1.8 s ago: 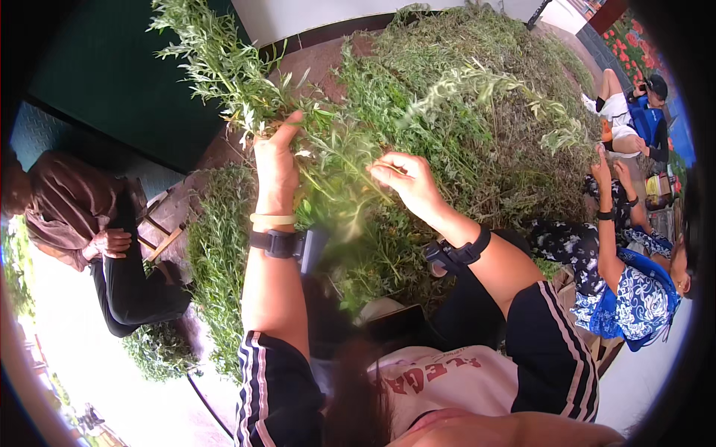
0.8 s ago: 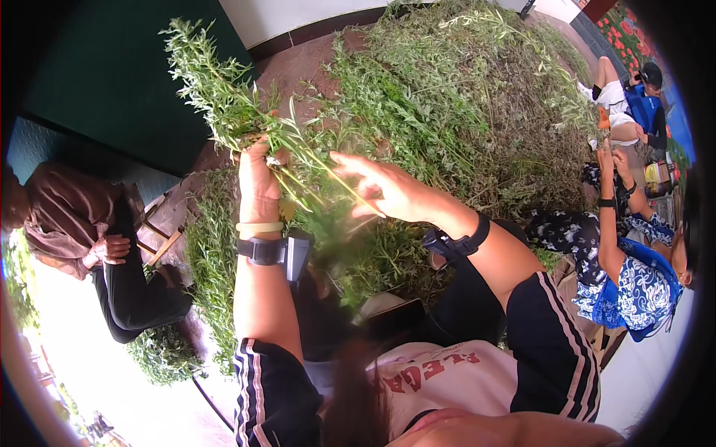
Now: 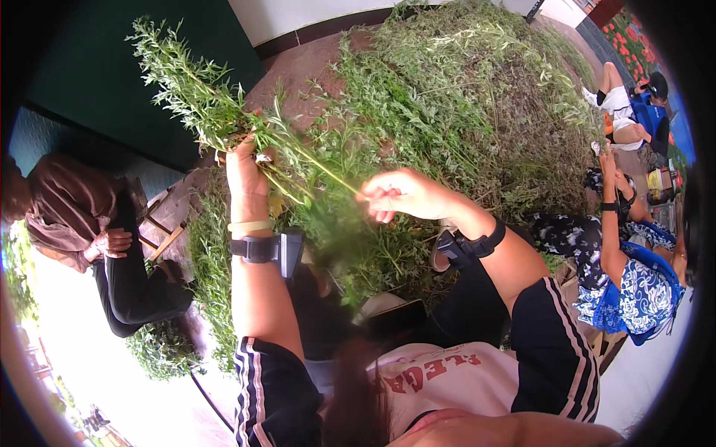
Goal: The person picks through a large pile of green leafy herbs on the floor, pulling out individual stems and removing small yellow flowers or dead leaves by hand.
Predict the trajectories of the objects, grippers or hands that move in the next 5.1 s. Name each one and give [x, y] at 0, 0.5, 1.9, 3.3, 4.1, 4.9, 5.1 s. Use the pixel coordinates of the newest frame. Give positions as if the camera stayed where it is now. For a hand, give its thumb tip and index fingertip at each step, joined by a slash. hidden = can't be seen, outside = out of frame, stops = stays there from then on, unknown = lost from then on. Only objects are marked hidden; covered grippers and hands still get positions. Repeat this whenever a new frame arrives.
thick bunch of leafy herb stems: [222, 114] [252, 104] [292, 78] hidden hidden hidden hidden
herb stem with one yellow leaf: hidden hidden hidden [282, 102] [308, 102] [230, 105] [245, 121]
long herb stem with withered yellow leaves: hidden hidden hidden [370, 63] [428, 52] [403, 64] [408, 67]
left hand: [254, 128]/[253, 111] [289, 112]/[293, 106] [317, 101]/[345, 95] [315, 116]/[311, 115] [295, 123]/[302, 119] [243, 118]/[249, 109] [242, 118]/[247, 110]
right hand: [380, 191]/[366, 184] [373, 187]/[363, 182] [386, 120]/[379, 116] [394, 127]/[388, 125] [426, 104]/[417, 101] [405, 129]/[399, 124] [410, 130]/[398, 113]

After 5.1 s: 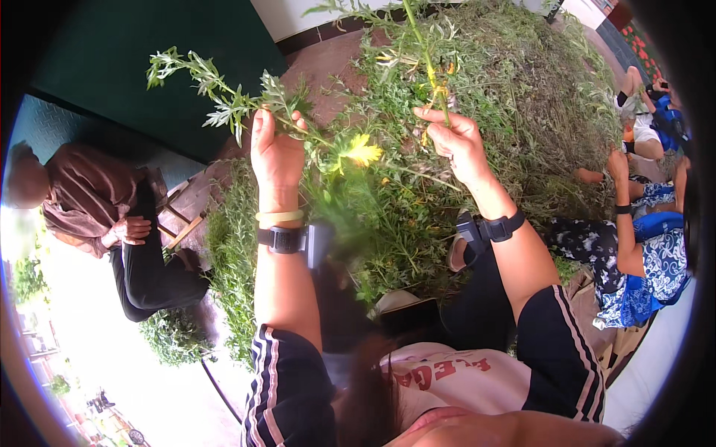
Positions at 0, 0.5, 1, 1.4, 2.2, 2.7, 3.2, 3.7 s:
herb stem with one yellow leaf: [268, 114] [290, 105] [293, 112] [289, 124] [305, 115] [247, 118] [260, 112] [245, 115]
long herb stem with withered yellow leaves: [430, 65] [354, 68] [330, 77] [382, 71] [399, 69] [288, 119] [294, 120] [284, 131]
left hand: [266, 111]/[271, 103] [311, 109]/[312, 111] [312, 114]/[311, 117] [283, 115]/[283, 118] [303, 116]/[307, 108] [268, 114]/[269, 109] [288, 119]/[281, 120] [268, 123]/[261, 120]
right hand: [431, 126]/[419, 110] [394, 144]/[389, 134] [388, 160]/[383, 150] [414, 156]/[405, 148] [410, 159]/[405, 152] [408, 176]/[406, 171] [393, 173]/[391, 155] [423, 164]/[418, 158]

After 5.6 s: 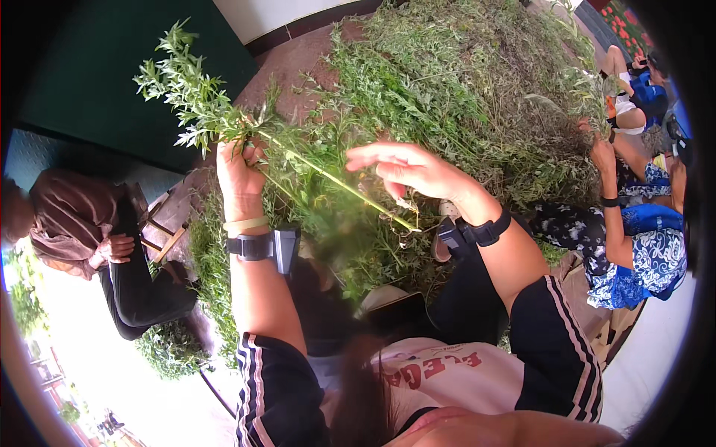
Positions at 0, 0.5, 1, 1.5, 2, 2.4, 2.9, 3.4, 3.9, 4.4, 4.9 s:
herb stem with one yellow leaf: [222, 125] [200, 133] [216, 129] [194, 142] [179, 153] [210, 134] [213, 131] [287, 114] [250, 111] [257, 111] [257, 111]
long herb stem with withered yellow leaves: [263, 134] [240, 135] [256, 132] [244, 139] [225, 140] [256, 132] [246, 142] [319, 141] [288, 132] [292, 135] [274, 122]
left hand: [238, 126]/[242, 114] [214, 133]/[214, 122] [233, 130]/[227, 127] [210, 136]/[209, 134] [197, 145]/[195, 152] [220, 137]/[226, 126] [220, 133]/[225, 123] [310, 141]/[309, 123] [276, 134]/[271, 119] [279, 130]/[273, 122] [280, 125]/[274, 120]
right hand: [379, 164]/[360, 156] [380, 193]/[375, 181] [379, 168]/[378, 153] [402, 136]/[401, 137] [391, 166]/[398, 152] [392, 129]/[386, 156] [450, 128]/[428, 145] [358, 171]/[347, 158] [369, 171]/[365, 155] [370, 205]/[372, 198] [367, 207]/[364, 198]

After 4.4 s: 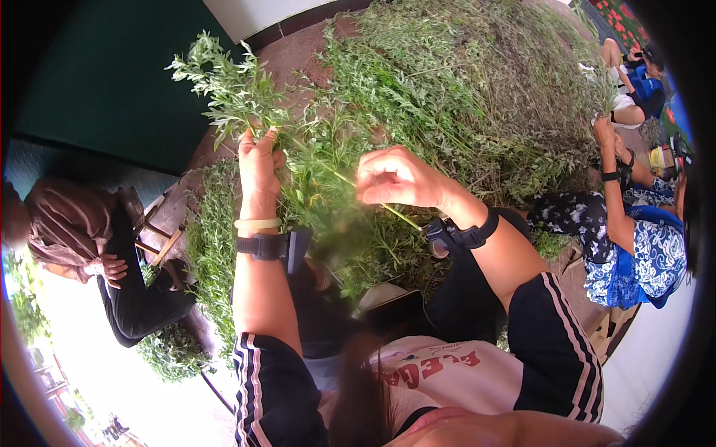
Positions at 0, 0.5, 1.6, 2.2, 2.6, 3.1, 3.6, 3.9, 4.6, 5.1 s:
herb stem with one yellow leaf: [251, 110] [250, 110] [290, 112] [308, 91] [89, 217] hidden hidden hidden hidden hidden
long herb stem with withered yellow leaves: [285, 132] [268, 119] [298, 113] [314, 91] [96, 218] hidden hidden hidden hidden hidden
left hand: [273, 127]/[267, 120] [274, 123]/[267, 117] [303, 111]/[315, 94] [349, 134]/[348, 126] [126, 238]/[132, 223] [247, 349]/[251, 345] [264, 348]/[261, 339] [217, 316]/[206, 308] [296, 137]/[303, 129] [281, 143]/[289, 139]
right hand: [366, 199]/[368, 192] [363, 202]/[359, 193] [350, 173]/[347, 174] [351, 161]/[362, 164] [347, 169]/[341, 161] [368, 191]/[363, 182] [407, 191]/[403, 182] [458, 179]/[459, 179] [407, 179]/[407, 177] [379, 164]/[380, 168]

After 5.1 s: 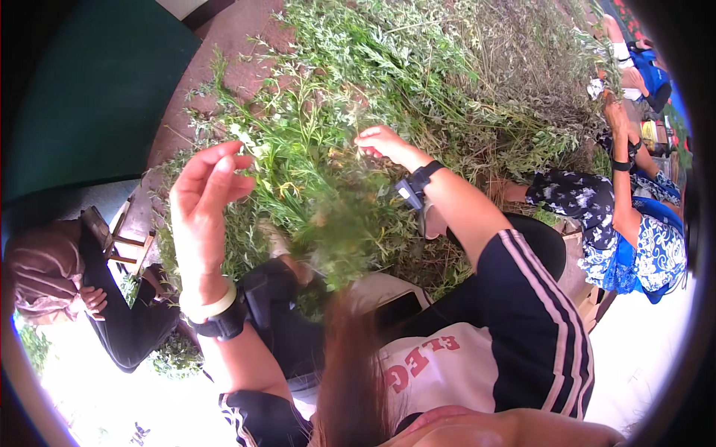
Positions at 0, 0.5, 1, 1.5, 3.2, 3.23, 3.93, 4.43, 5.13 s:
thin sparsely leaved herb stem: hidden [390, 75] [208, 80] [176, 107] [181, 113] [171, 112] [261, 102] [154, 118] [109, 317]
left hand: [226, 155]/[236, 143] [288, 131]/[297, 121] [247, 106]/[253, 98] [224, 124]/[230, 114] [232, 118]/[240, 125] [219, 119]/[228, 125] [292, 129]/[304, 123] [195, 128]/[200, 121] [154, 351]/[154, 349]
right hand: [358, 138]/[360, 140] [368, 182]/[356, 184] [340, 182]/[334, 173] [334, 196]/[318, 174] [332, 182]/[322, 176] [334, 188]/[325, 184] [326, 174]/[332, 159] [363, 163]/[363, 152] [376, 186]/[359, 157]

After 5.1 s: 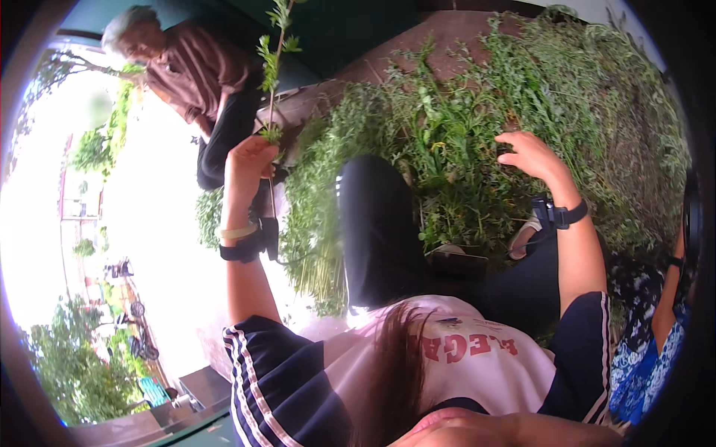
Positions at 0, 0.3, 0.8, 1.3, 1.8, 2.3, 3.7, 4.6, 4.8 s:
left hand: [276, 144]/[277, 144] [285, 238]/[280, 234] [316, 246]/[309, 241] [400, 163]/[398, 124] [439, 62]/[443, 58] [429, 64]/[429, 61] [408, 38]/[426, 40] [461, 60]/[459, 55] [458, 56]/[451, 50]
right hand: [506, 156]/[503, 135] [506, 168]/[502, 148] [513, 176]/[511, 157] [544, 215]/[542, 210] [541, 180]/[547, 179] [538, 165]/[541, 174] [519, 112]/[524, 120] [530, 107]/[529, 120] [517, 110]/[521, 126]

